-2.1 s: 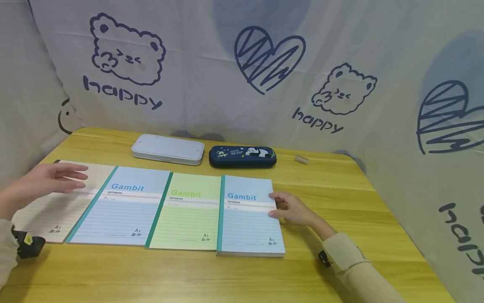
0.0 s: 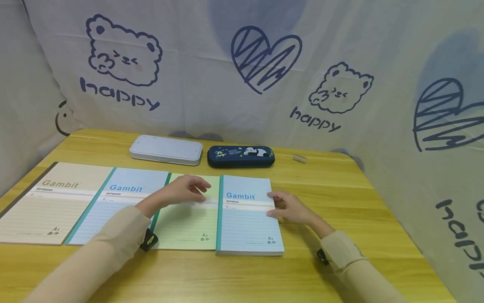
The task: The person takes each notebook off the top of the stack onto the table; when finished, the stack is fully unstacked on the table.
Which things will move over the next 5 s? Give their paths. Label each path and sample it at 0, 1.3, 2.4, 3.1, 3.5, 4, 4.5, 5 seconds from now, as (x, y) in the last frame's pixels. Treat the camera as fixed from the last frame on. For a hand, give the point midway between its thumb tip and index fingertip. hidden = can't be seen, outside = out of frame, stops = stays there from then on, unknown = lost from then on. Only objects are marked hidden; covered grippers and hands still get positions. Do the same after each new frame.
light blue Gambit notebook: (248, 213) (248, 213) (248, 213) (241, 212) (230, 211) (221, 211) (219, 212) (203, 221)
left hand: (208, 190) (228, 198) (231, 202) (224, 202) (216, 199) (210, 199) (211, 199) (198, 205)

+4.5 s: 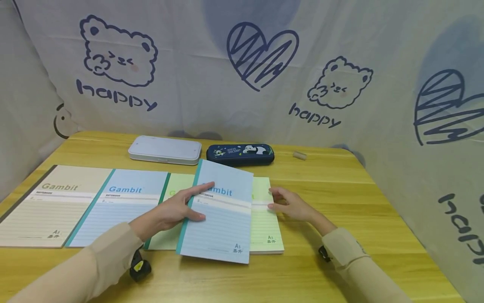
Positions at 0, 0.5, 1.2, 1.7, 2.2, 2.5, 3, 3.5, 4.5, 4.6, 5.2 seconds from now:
light blue Gambit notebook: (219, 211) (202, 221) (176, 236) (159, 241) (138, 251) (119, 261) (86, 271) (60, 279) (44, 285) (40, 286) (47, 284)
left hand: (210, 198) (196, 205) (171, 205) (159, 209) (146, 216) (136, 227) (109, 237) (80, 247) (63, 255) (60, 254) (61, 238)

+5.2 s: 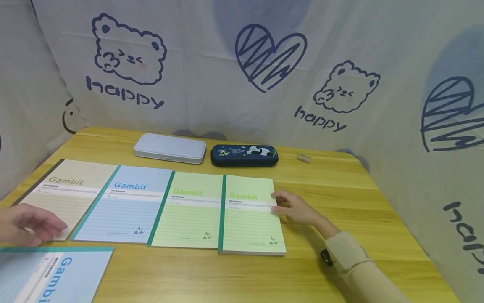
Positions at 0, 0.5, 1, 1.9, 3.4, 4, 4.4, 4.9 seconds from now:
left hand: (66, 232) (100, 212) (138, 199) (190, 189) (229, 191) (232, 195) stops

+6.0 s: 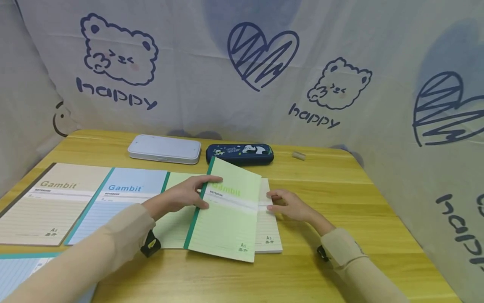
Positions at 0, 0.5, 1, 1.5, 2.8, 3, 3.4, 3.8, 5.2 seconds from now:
light green Gambit notebook: (228, 208) (215, 226) (206, 247) (194, 266) (174, 278) (174, 279) stops
left hand: (216, 192) (210, 199) (206, 207) (203, 230) (189, 247) (189, 249) (190, 248) (194, 244) (218, 200)

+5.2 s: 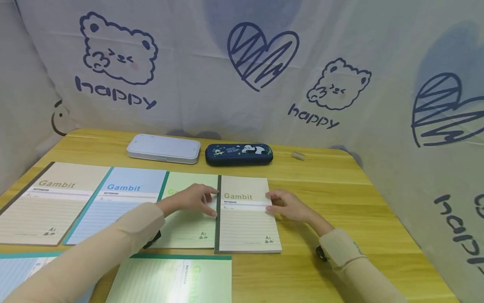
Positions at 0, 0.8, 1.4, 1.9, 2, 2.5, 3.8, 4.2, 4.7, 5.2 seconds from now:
beige Gambit notebook: (247, 213) (247, 213) (248, 213) (255, 211) (256, 210) (273, 203) (301, 207) (300, 209) (297, 211) (286, 214)
right hand: (264, 198) (262, 200) (259, 199) (266, 195) (268, 194) (288, 187) (314, 192) (312, 195) (310, 201) (306, 194)

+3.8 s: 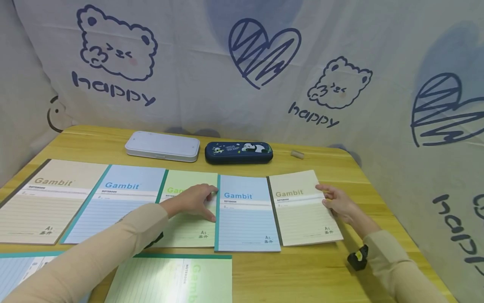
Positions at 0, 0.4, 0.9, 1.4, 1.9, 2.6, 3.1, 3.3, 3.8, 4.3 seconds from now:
beige Gambit notebook: (304, 207) (303, 209) (302, 211) (293, 215) stops
right hand: (314, 191) (312, 194) (310, 200) (306, 193) (291, 189) (263, 181) (256, 183) (255, 183) (254, 183) (255, 180)

